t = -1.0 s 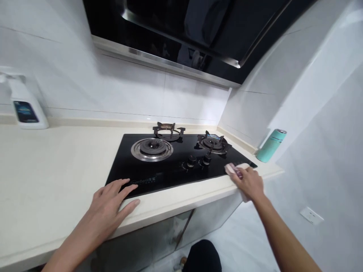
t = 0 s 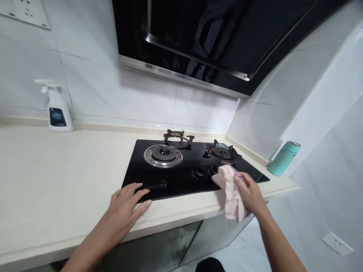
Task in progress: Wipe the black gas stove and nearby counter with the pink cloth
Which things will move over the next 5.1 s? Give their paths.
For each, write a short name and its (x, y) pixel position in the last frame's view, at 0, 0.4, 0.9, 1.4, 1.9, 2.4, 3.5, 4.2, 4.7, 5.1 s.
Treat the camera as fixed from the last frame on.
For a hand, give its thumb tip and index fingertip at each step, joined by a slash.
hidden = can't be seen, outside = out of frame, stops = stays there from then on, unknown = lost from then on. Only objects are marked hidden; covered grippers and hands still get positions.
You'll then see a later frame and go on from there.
pink cloth: (231, 191) (242, 185) (216, 164) (187, 159) (182, 166) (201, 182) (236, 186) (181, 168) (165, 185) (162, 205)
left hand: (147, 203)/(148, 192) (147, 206)/(148, 193) (146, 205)/(148, 194) (146, 204)/(149, 194) (145, 204)/(148, 193) (145, 204)/(148, 193) (148, 205)/(149, 194) (147, 201)/(145, 185) (148, 201)/(143, 178) (134, 195)/(134, 181)
right hand: (233, 177)/(231, 176) (233, 172)/(238, 175) (208, 158)/(208, 157) (187, 159)/(187, 156) (178, 173)/(177, 168) (200, 190)/(196, 179) (231, 183)/(234, 177) (177, 163)/(179, 158) (150, 185)/(155, 175) (153, 212)/(154, 201)

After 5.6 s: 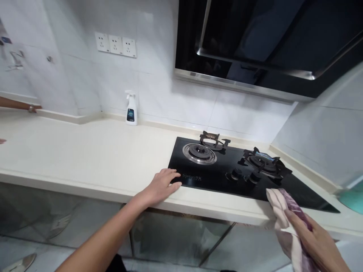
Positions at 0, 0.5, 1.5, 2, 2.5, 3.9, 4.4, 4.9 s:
pink cloth: (292, 225) (214, 160) (207, 150) (192, 147) (208, 148) (180, 144) (189, 160) (212, 157)
left hand: (180, 181)/(180, 176) (184, 171)/(183, 164) (186, 173)/(185, 166) stops
right hand: (287, 209)/(287, 212) (215, 152)/(220, 151) (201, 142)/(203, 143) (183, 144)/(186, 144) (202, 142)/(204, 144) (177, 146)/(183, 143) (189, 161)/(188, 157) (210, 149)/(214, 147)

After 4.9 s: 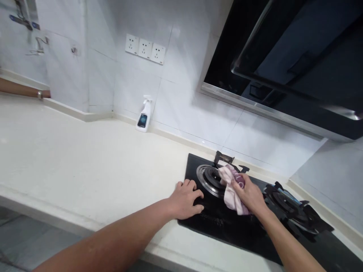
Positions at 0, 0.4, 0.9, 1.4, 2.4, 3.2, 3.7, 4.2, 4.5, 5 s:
pink cloth: (233, 189) (225, 176) (232, 194) (224, 201) (246, 208) (230, 185) (232, 187) (234, 189) (232, 197) (206, 189)
right hand: (233, 179)/(236, 175) (221, 169)/(216, 165) (230, 183)/(228, 180) (220, 185)/(216, 181) (240, 191)/(239, 191) (222, 169)/(224, 170) unknown

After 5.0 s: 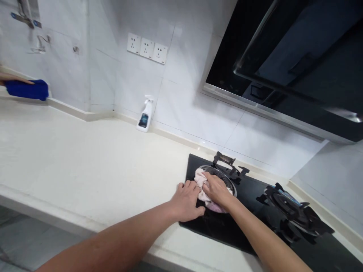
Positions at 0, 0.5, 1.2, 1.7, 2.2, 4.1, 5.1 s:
pink cloth: (208, 190) (193, 165) (208, 196) (224, 201) (220, 167) hidden (235, 266)
left hand: (204, 210)/(200, 197) (206, 212)/(203, 195) (205, 196)/(200, 178) (205, 198)/(200, 187) (206, 200)/(200, 194) (198, 188)/(195, 184) (233, 248)/(231, 215)
right hand: (204, 185)/(201, 175) (194, 155)/(199, 152) (207, 195)/(207, 188) (225, 201)/(225, 195) (219, 167)/(218, 167) unknown

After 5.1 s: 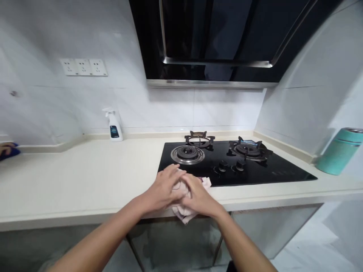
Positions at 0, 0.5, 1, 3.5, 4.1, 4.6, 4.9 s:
pink cloth: (187, 198) (221, 197) (194, 198) (154, 151) (139, 203) (133, 165) (152, 164)
left hand: (183, 189)/(184, 172) (226, 204)/(227, 185) (195, 200)/(197, 192) (163, 149)/(160, 147) (144, 206)/(148, 194) (140, 163)/(137, 159) (155, 160)/(155, 156)
right hand: (178, 197)/(175, 181) (235, 179)/(232, 177) (237, 178)/(236, 179) (180, 181)/(183, 188) (182, 181)/(184, 188) (180, 179)/(184, 186) (180, 179)/(184, 186)

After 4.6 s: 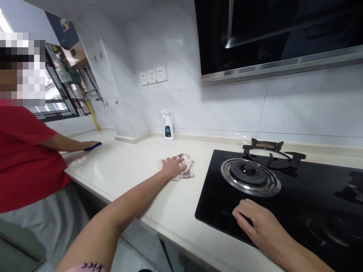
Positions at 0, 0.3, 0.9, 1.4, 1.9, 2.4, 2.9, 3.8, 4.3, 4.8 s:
pink cloth: (179, 166) (198, 170) (220, 155) (216, 187) (250, 228) (292, 197) (284, 205) outside outside outside
left hand: (185, 166)/(183, 160) (201, 166)/(202, 161) (229, 156)/(227, 152) (225, 190)/(223, 180) (277, 250)/(277, 226) (318, 202)/(316, 195) (317, 214)/(307, 206) outside (249, 250)/(252, 224) (256, 232)/(261, 220)
right hand: (235, 212)/(240, 226) (234, 211)/(239, 225) (240, 205)/(244, 218) (269, 184)/(266, 192) outside outside outside outside outside outside

